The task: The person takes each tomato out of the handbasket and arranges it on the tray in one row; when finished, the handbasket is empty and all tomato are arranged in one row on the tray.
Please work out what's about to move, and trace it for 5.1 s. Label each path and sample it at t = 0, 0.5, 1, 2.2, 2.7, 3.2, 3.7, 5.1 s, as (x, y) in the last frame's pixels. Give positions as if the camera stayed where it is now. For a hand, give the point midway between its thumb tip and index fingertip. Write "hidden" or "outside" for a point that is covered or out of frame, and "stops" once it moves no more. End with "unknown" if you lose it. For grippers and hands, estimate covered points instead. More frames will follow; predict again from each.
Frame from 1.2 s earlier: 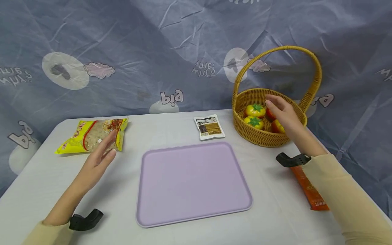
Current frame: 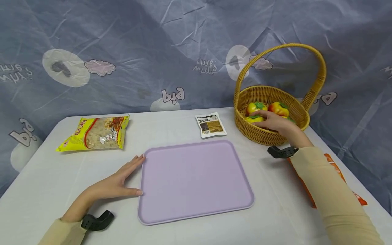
yellow-red tomato: (254, 121) (260, 107) (182, 134) (152, 152) stops
right hand: (256, 120) (260, 104) (184, 131) (156, 150) (180, 132) (255, 83) (269, 75) (255, 107)

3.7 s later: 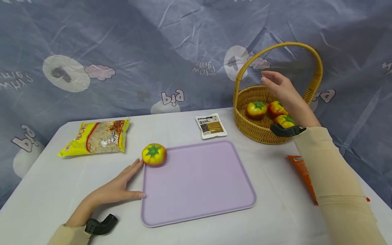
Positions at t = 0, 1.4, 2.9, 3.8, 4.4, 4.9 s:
yellow-red tomato: (257, 110) (251, 111) (180, 150) stops
right hand: (267, 75) (254, 106) (181, 151) (187, 136) (251, 82) (299, 89)

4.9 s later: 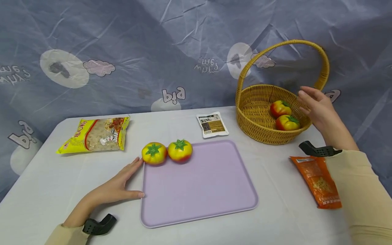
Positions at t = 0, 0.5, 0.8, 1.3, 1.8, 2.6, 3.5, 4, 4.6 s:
yellow-red tomato: (287, 124) (287, 124) (287, 124) (283, 124) (279, 120) (222, 126) (204, 145) stops
right hand: (304, 89) (297, 105) (293, 113) (281, 122) (277, 117) (220, 123) (202, 144) (200, 144) (223, 108)

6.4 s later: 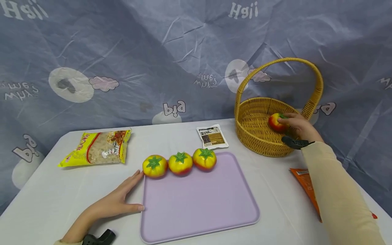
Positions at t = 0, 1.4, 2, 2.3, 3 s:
yellow-red tomato: (278, 122) (233, 146) (228, 155) stops
right hand: (285, 117) (241, 142) (235, 152) stops

